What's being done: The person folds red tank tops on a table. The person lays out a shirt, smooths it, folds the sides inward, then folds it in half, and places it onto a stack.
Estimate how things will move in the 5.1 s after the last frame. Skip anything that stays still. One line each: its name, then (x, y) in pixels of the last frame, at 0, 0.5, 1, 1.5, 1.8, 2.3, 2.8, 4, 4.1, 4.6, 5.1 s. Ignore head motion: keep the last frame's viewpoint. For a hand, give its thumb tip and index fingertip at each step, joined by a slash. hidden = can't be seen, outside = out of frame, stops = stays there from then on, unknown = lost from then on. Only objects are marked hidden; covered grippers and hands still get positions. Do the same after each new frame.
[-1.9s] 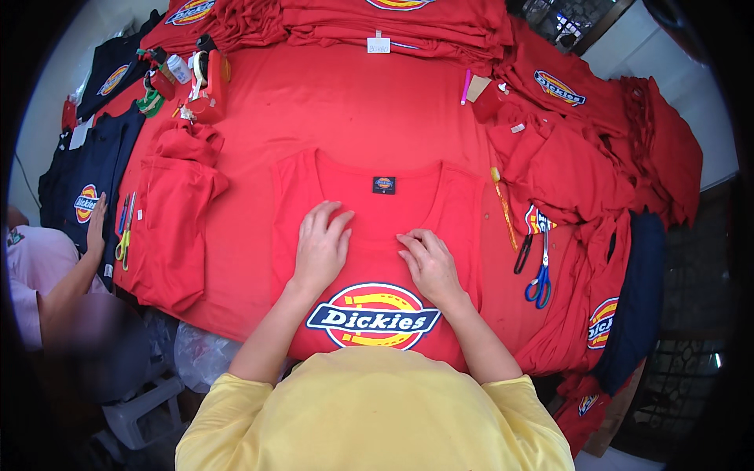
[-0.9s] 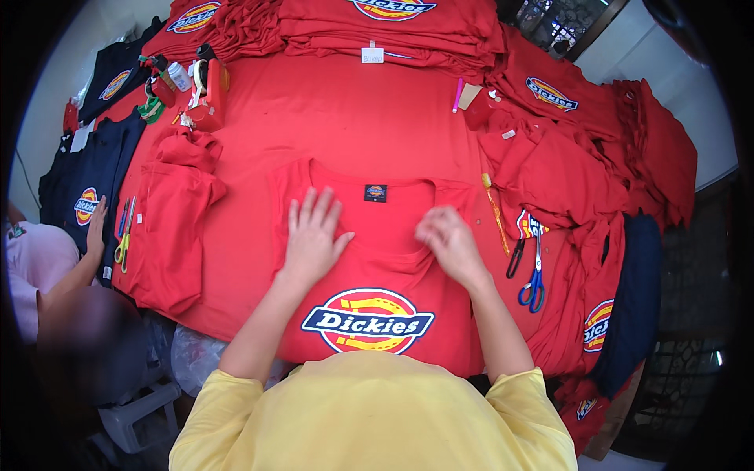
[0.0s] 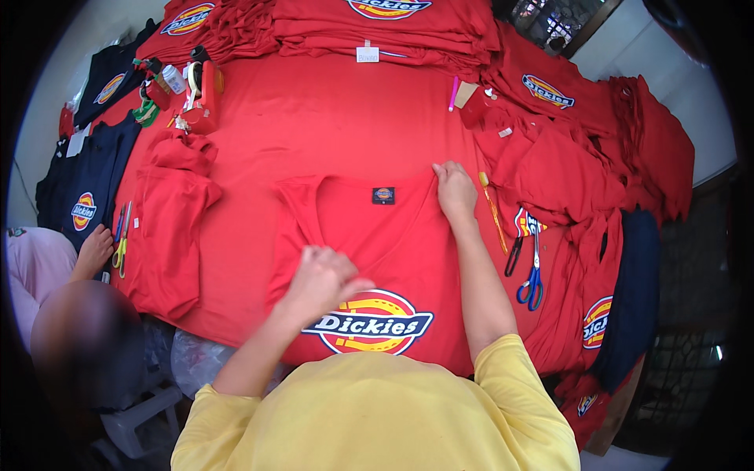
left hand: (363, 281)/(350, 274) (289, 153)/(267, 165) (294, 163)/(279, 164) (298, 161)/(282, 160) (301, 169)/(291, 163) (308, 216)/(301, 188) (293, 184)/(291, 160) (298, 189)/(296, 166) (297, 187)/(297, 164) (272, 321)/(264, 318) (267, 321)/(259, 322)
right hand: (436, 167)/(444, 170) (440, 167)/(452, 173) (435, 169)/(449, 167) (438, 167)/(455, 169) (436, 179)/(444, 176) (426, 256)/(428, 231) (447, 193)/(439, 171) (444, 194)/(441, 170) (444, 193)/(441, 169) (460, 330)/(472, 328) (464, 335)/(471, 338)

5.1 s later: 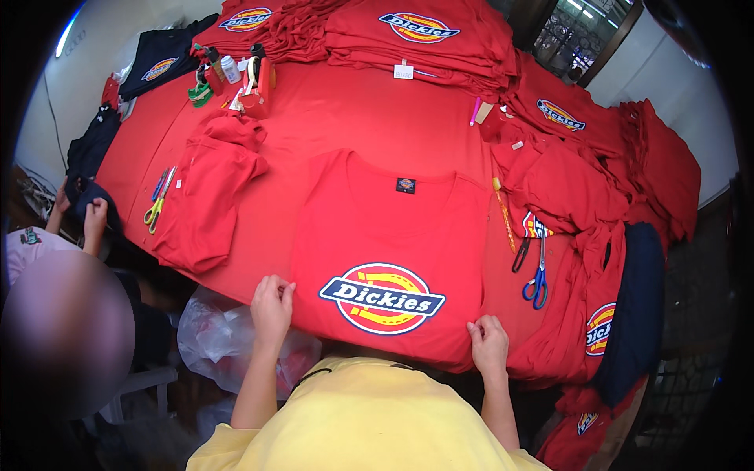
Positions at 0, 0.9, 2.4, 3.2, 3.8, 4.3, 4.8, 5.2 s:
red Dickies tank top: (389, 254) (399, 263) (393, 241) (397, 247) stops
left hand: (290, 287)/(282, 287) (326, 305)/(332, 289) (319, 133)/(311, 135) (346, 143)/(335, 143) (352, 146)/(337, 144) (351, 146)/(335, 145) (350, 146)/(334, 145) (430, 227)/(419, 211)
right hand: (472, 325)/(479, 330) (479, 314)/(471, 298) (485, 184)/(491, 182) (468, 164)/(471, 168) (459, 165)/(471, 165) stops

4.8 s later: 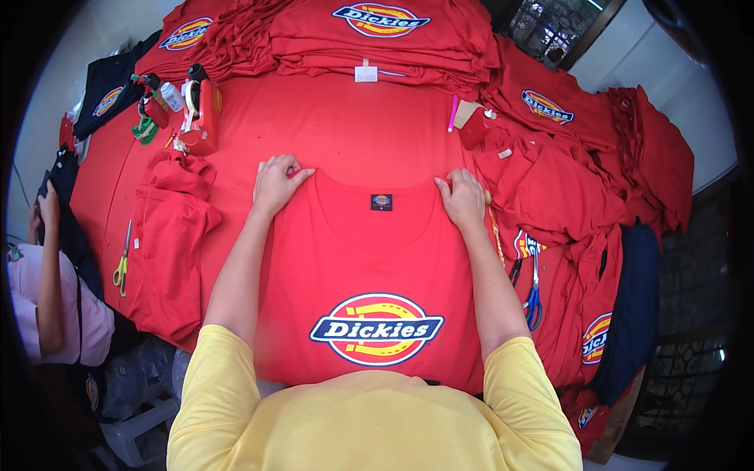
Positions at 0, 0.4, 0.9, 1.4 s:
left hand: (310, 173)/(292, 173) (411, 261)/(397, 243) (408, 291)/(393, 292) (369, 238)/(356, 227)

